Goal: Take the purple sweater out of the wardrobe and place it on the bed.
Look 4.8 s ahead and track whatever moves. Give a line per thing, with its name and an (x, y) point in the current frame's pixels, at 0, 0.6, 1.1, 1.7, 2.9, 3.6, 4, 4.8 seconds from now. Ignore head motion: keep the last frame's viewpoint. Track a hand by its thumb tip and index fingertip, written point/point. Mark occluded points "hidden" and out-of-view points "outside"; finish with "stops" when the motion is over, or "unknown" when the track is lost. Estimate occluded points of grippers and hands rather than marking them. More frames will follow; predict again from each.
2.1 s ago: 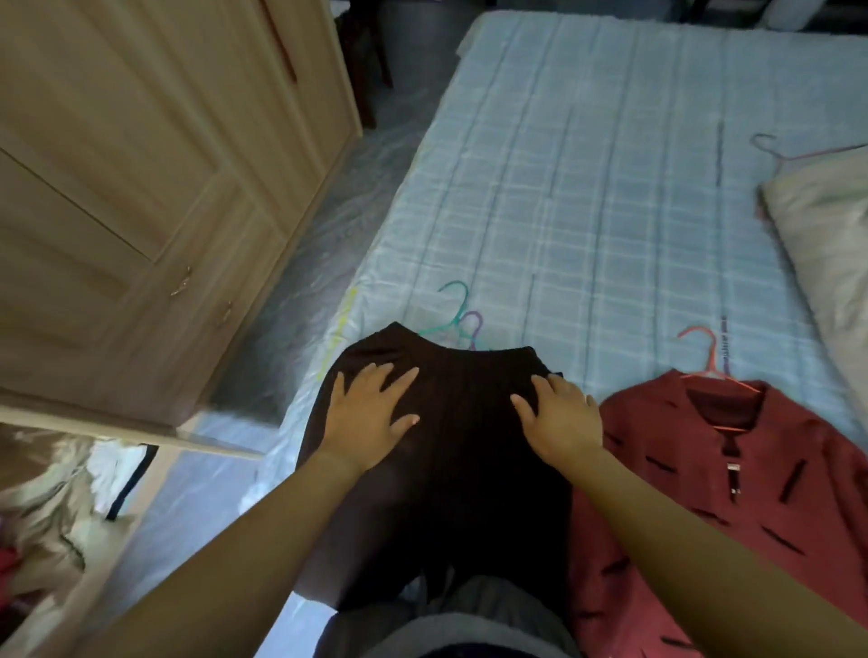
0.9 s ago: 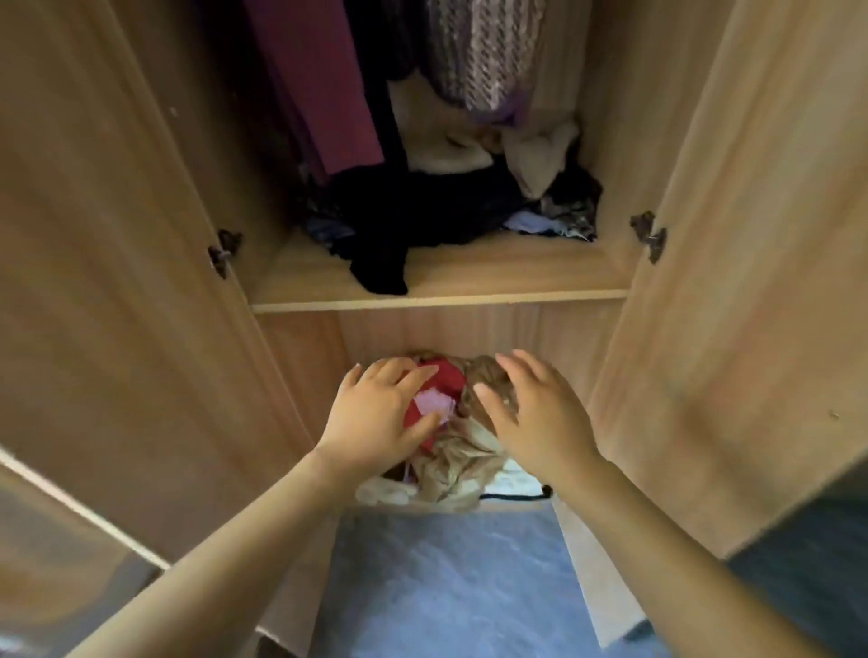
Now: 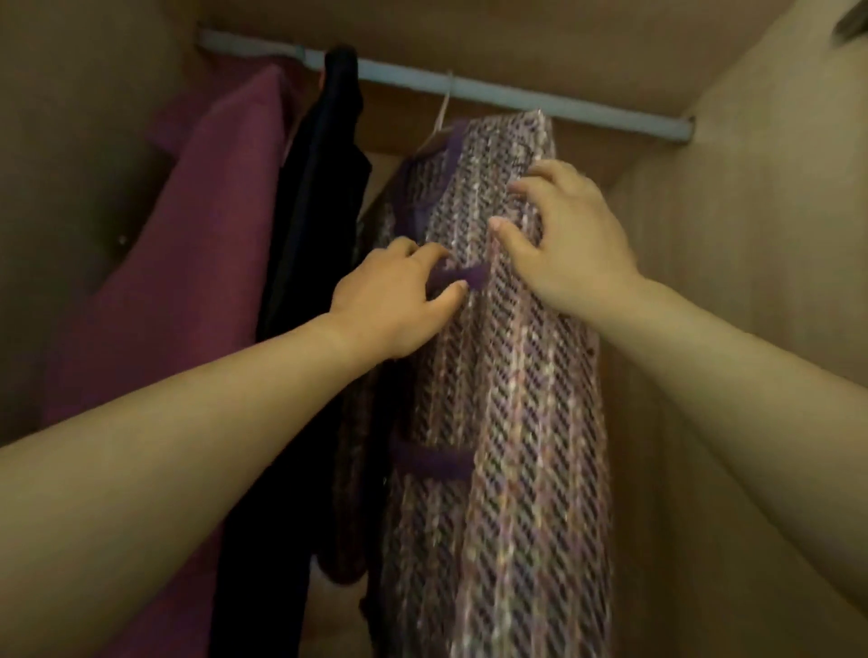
purple tweed sweater on hanger: (495, 407) (473, 284) (479, 269) (569, 324) outside hidden hidden hidden
left hand: (467, 282)/(446, 248) (465, 265)/(452, 220) (469, 268)/(459, 223) (510, 292)/(513, 253) (796, 482)/(817, 465) unknown
right hand: (496, 217)/(514, 182) (473, 148)/(486, 143) (506, 133)/(500, 132) (646, 174)/(634, 174) unknown

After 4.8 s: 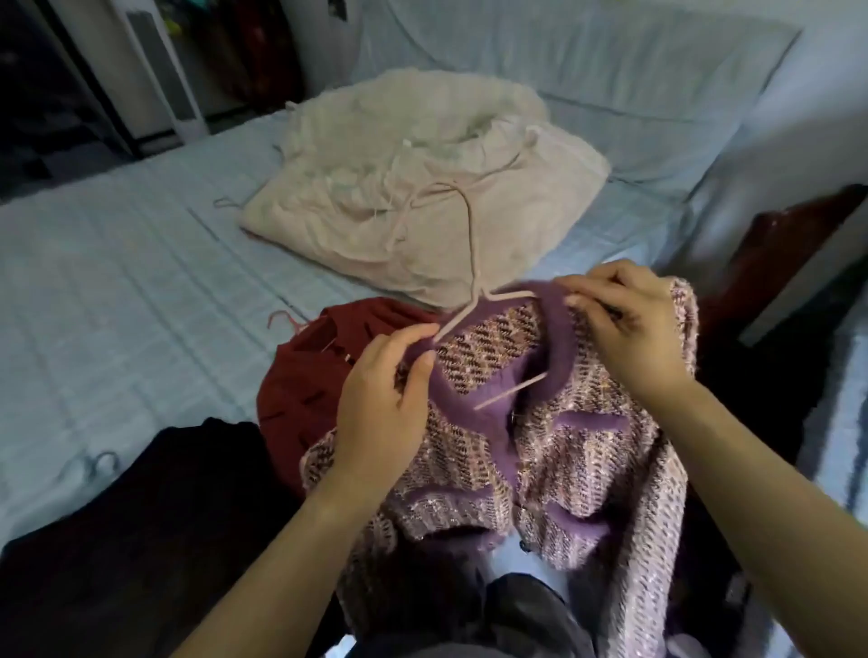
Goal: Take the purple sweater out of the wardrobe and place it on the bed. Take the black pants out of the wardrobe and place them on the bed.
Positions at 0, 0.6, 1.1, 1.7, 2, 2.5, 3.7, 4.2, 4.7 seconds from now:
purple tweed sweater on hanger: (515, 448) (415, 339) (400, 361) (400, 361) (400, 361) hidden hidden hidden hidden
left hand: (425, 351)/(437, 327) (320, 253)/(324, 242) (330, 314)/(306, 330) (312, 485)/(278, 498) outside unknown
right hand: (572, 287)/(562, 275) (381, 223)/(373, 221) (349, 295)/(341, 289) (325, 437)/(301, 420) outside unknown

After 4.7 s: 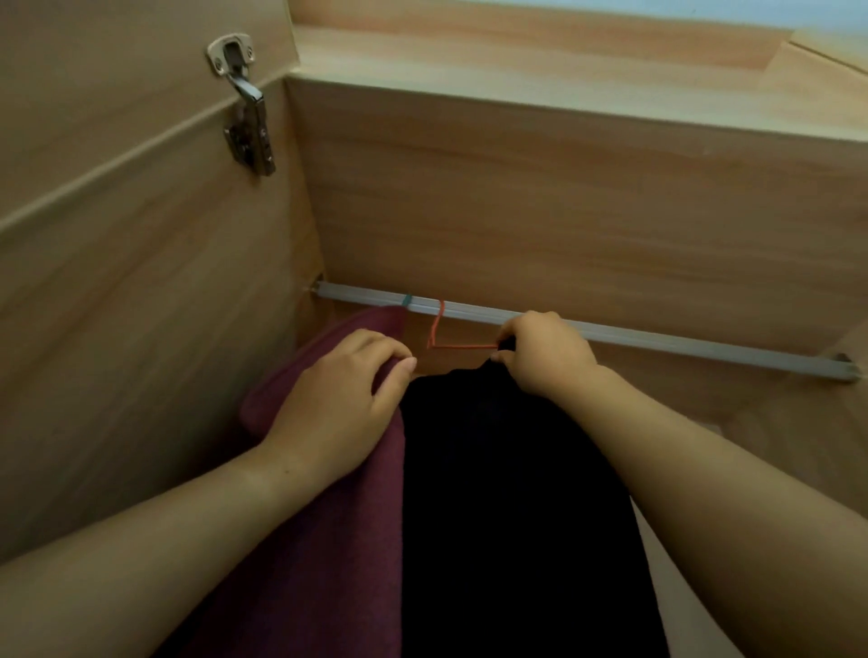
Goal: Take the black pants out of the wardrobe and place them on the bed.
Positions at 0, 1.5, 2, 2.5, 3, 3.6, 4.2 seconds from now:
black pants on orange hanger: (515, 516) (624, 524) (724, 621) hidden hidden hidden hidden
left hand: (412, 354)/(416, 360) (462, 403)/(465, 348) (505, 453)/(485, 397) outside/(686, 499) unknown
right hand: (492, 351)/(500, 346) (682, 316)/(670, 324) (805, 373)/(789, 374) outside unknown

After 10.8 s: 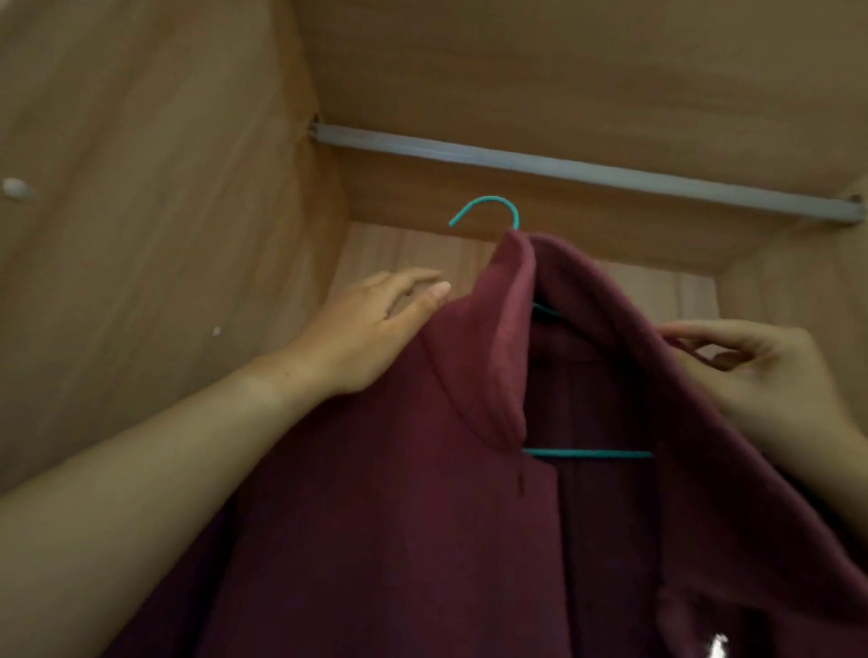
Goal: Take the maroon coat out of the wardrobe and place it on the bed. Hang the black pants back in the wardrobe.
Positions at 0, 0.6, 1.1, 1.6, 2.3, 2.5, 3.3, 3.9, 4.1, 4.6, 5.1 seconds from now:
maroon coat on teal hanger: (475, 502) outside hidden hidden hidden hidden hidden hidden hidden hidden hidden
left hand: (444, 291)/(447, 274) (555, 650)/(514, 645) unknown
right hand: (645, 350)/(641, 333) outside unknown

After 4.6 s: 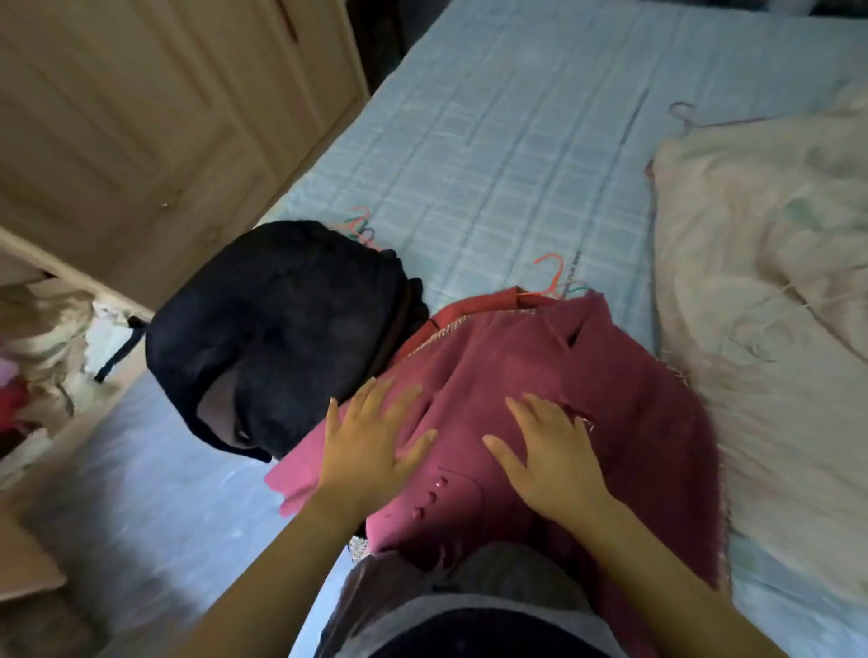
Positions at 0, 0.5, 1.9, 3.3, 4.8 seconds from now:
black pants on orange hanger: (285, 332) (285, 332) (310, 319) (122, 315) outside
left hand: (434, 430)/(420, 390) (153, 420)/(162, 394) (305, 216)/(312, 213) outside/(15, 242) unknown
right hand: (492, 438)/(508, 395) (184, 401)/(238, 368) (373, 257)/(401, 255) (138, 232)/(155, 218) outside

